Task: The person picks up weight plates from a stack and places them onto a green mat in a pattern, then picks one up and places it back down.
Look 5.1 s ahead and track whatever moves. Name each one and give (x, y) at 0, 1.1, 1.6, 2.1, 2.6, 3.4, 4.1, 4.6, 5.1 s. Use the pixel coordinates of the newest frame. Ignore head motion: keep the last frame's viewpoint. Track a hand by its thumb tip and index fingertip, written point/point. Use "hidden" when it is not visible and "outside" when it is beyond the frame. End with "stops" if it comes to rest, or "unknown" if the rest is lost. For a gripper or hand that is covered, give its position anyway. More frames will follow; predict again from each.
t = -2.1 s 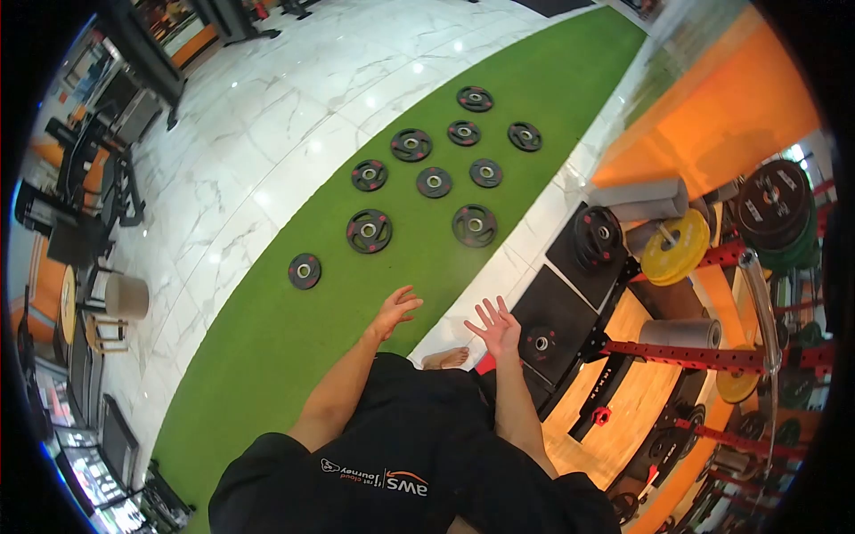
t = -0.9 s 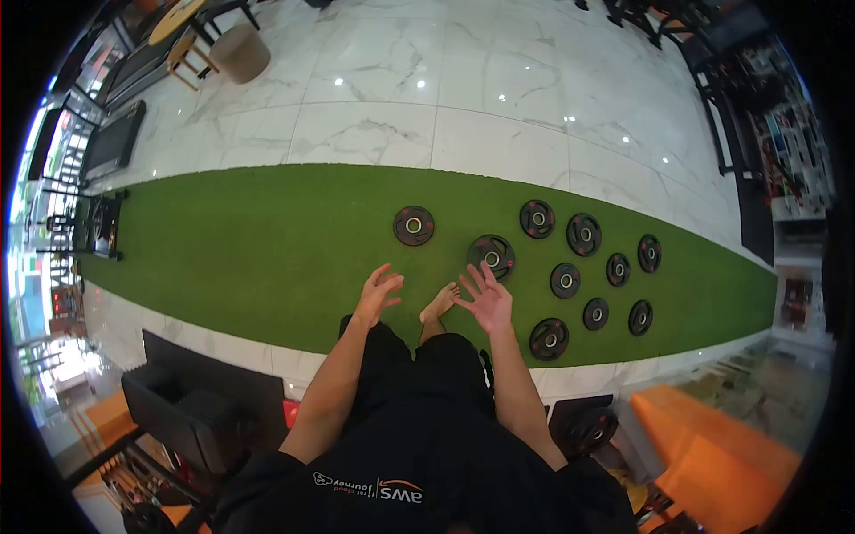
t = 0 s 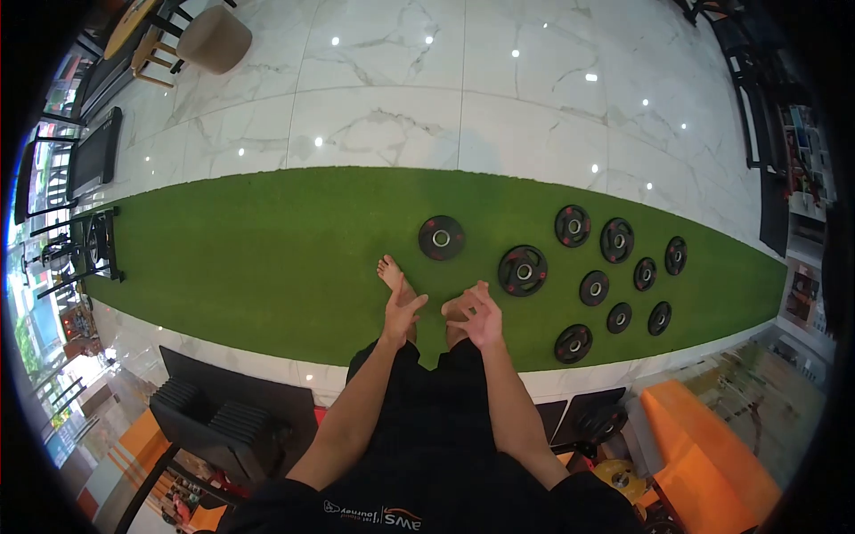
solid black weight plate: (441, 238) (442, 237) (451, 274) (505, 312) (545, 350) (521, 465) (509, 505) (539, 512) (536, 515)
left hand: (427, 298)/(401, 275) (439, 236)/(424, 221) (448, 268)/(434, 251) (507, 308)/(494, 276) (546, 347)/(557, 302) (529, 468)/(556, 453) (517, 509)/(537, 497) (554, 519)/(560, 505) (541, 521)/(556, 514)
right hand: (479, 295)/(481, 282) (447, 238)/(463, 224) (458, 274)/(475, 260) (513, 313)/(543, 296) (552, 355)/(586, 357) (519, 471)/(525, 481) (512, 517)/(501, 514) (536, 524)/(524, 519) (530, 527)/(519, 521)

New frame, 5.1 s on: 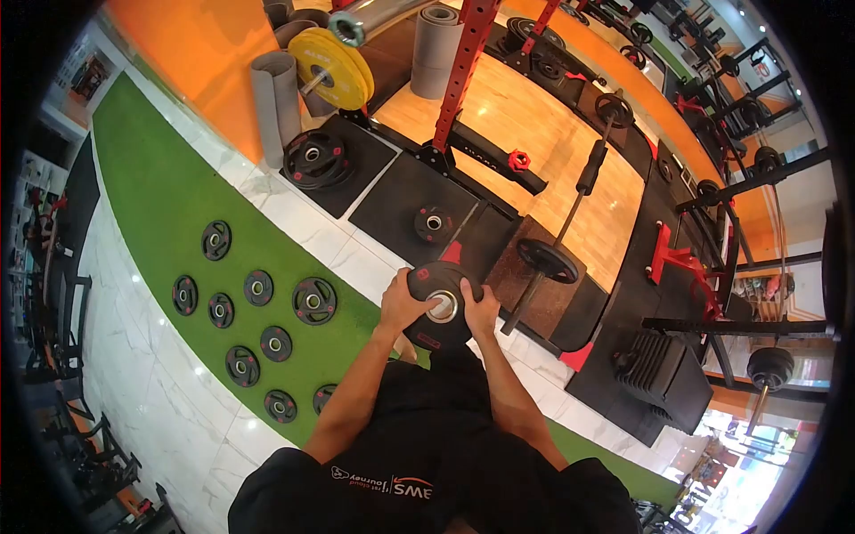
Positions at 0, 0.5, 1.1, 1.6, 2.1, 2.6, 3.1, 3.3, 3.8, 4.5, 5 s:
solid black weight plate: (441, 306) (488, 259) (486, 254) (446, 255) (428, 255) (435, 220) stops
left hand: (438, 299)/(410, 272) (484, 255)/(472, 215) (482, 249)/(472, 218) (442, 246)/(434, 227) (424, 248)/(417, 235) (430, 219)/(419, 203) (431, 220)/(420, 208) (432, 219)/(417, 204) (445, 230)/(436, 216) (479, 247)/(444, 234) (398, 349)/(364, 341)
right hand: (465, 281)/(474, 288) (499, 251)/(520, 253) (493, 255)/(519, 250) (454, 254)/(474, 252) (434, 254)/(450, 249) (439, 221)/(454, 212) (439, 221)/(453, 212) (441, 221)/(457, 212) (442, 229)/(458, 220) (481, 251)/(492, 215) (419, 346)/(401, 307)

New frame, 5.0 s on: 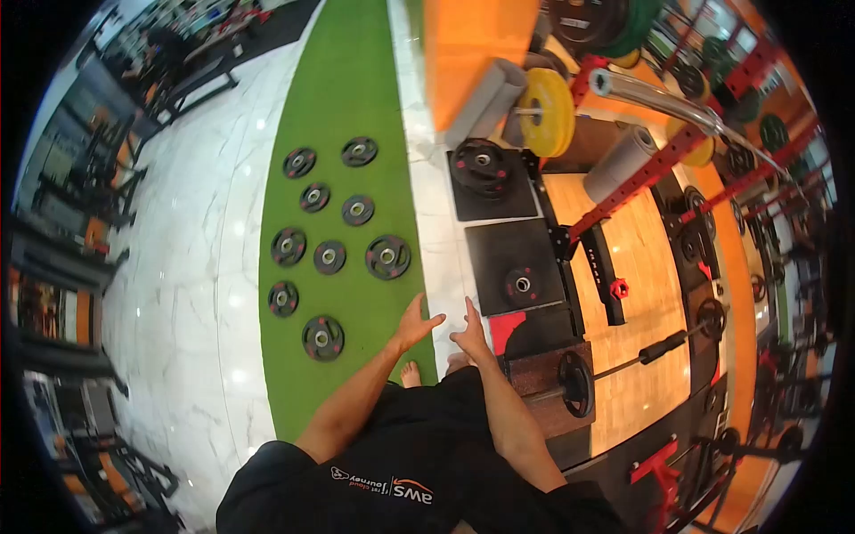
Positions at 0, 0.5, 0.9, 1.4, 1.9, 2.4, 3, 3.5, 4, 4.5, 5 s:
left hand: (443, 316)/(421, 292) (410, 369)/(383, 353) (414, 403)/(381, 392) (359, 390)/(330, 380) unknown
right hand: (452, 336)/(468, 296) (441, 378)/(439, 336) (450, 407)/(450, 365) (394, 393)/(389, 351) (361, 371)/(360, 334) (335, 315)/(341, 286) (313, 269)/(323, 250) (255, 308)/(263, 287) (230, 297)/(239, 277) (228, 273)/(234, 256) (266, 287)/(268, 271)

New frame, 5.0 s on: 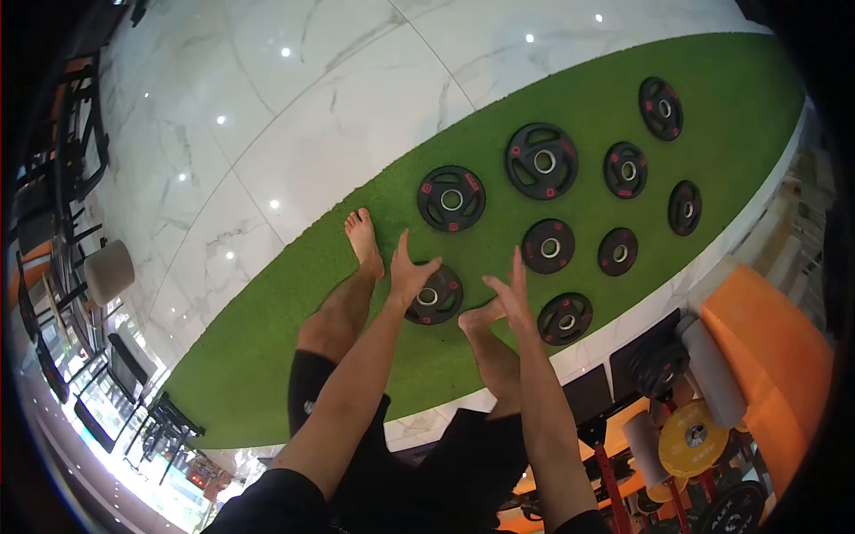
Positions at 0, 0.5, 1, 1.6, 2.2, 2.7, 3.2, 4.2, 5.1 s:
black ZIVA weight plate with grip slots: (452, 199) (453, 198) (453, 201) (447, 297) (507, 418) (520, 513) outside outside outside
left hand: (439, 261)/(405, 230) (447, 200)/(423, 171) (447, 198)/(426, 172) (444, 292)/(421, 252) (510, 435)/(535, 365) (525, 533)/(585, 503) outside outside outside/(570, 533)
right hand: (488, 279)/(518, 247) (460, 204)/(489, 188) (459, 203)/(487, 192) (463, 301)/(502, 284) (525, 445)/(572, 436) (516, 531)/(532, 528) outside outside outside

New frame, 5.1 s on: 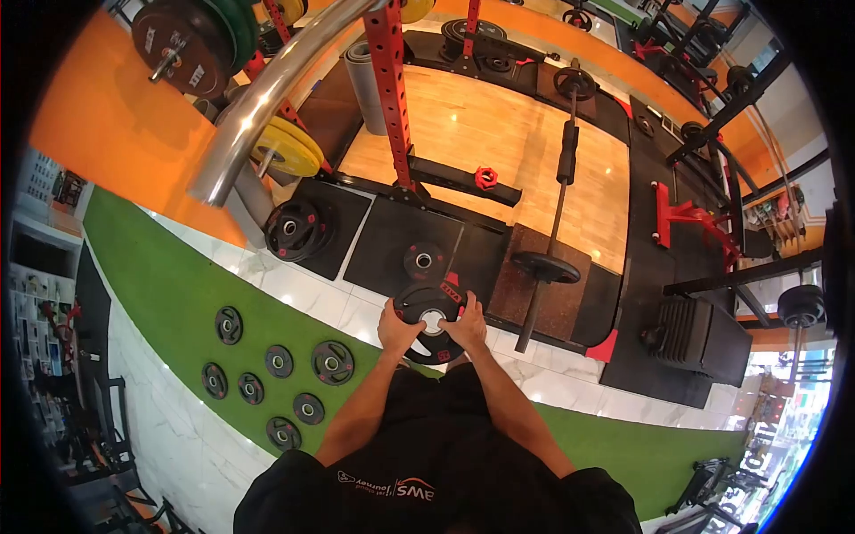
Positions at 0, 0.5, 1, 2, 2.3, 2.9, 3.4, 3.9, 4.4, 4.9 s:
black ZIVA weight plate with grip slots: (433, 322) (450, 297) (428, 291) (424, 258) stops
left hand: (422, 324)/(393, 297) (445, 298)/(415, 274) (423, 288)/(401, 271) (419, 259)/(402, 250) (420, 259)/(404, 252) (418, 274)/(400, 256) (448, 302)/(438, 276) (450, 318)/(426, 284) (411, 387)/(369, 378) (401, 459)/(368, 462)
right hand: (442, 322)/(471, 291) (460, 299)/(485, 273) (439, 289)/(460, 271) (429, 256)/(440, 239) (429, 256)/(440, 242) (427, 276)/(441, 251) (464, 300)/(474, 269) (455, 315)/(449, 270) (414, 394)/(381, 356) unknown

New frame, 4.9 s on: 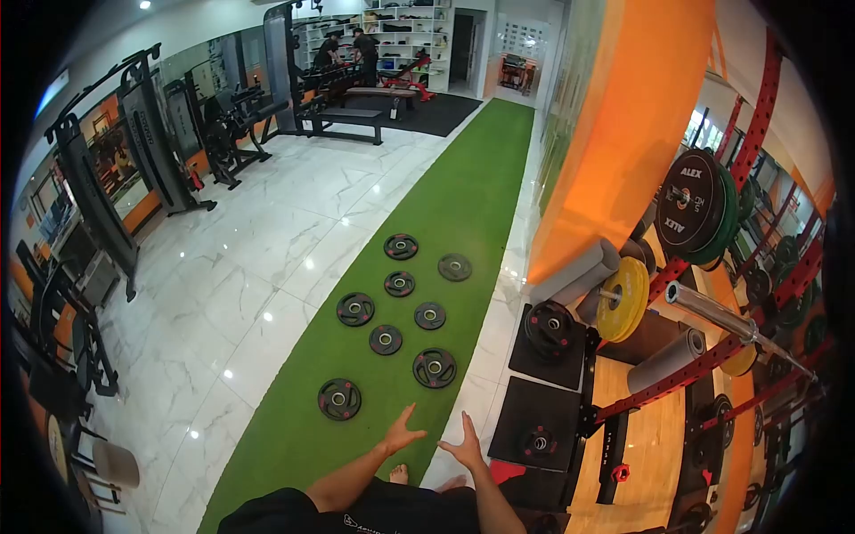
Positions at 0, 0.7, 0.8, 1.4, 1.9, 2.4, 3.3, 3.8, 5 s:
left hand: (426, 435)/(414, 403) (454, 430)/(437, 400) (462, 431)/(444, 401) (446, 364)/(429, 341) (410, 330)/(392, 316) (401, 308)/(383, 298) (369, 268)/(360, 260) (373, 262)/(367, 257) (375, 320)/(367, 306)

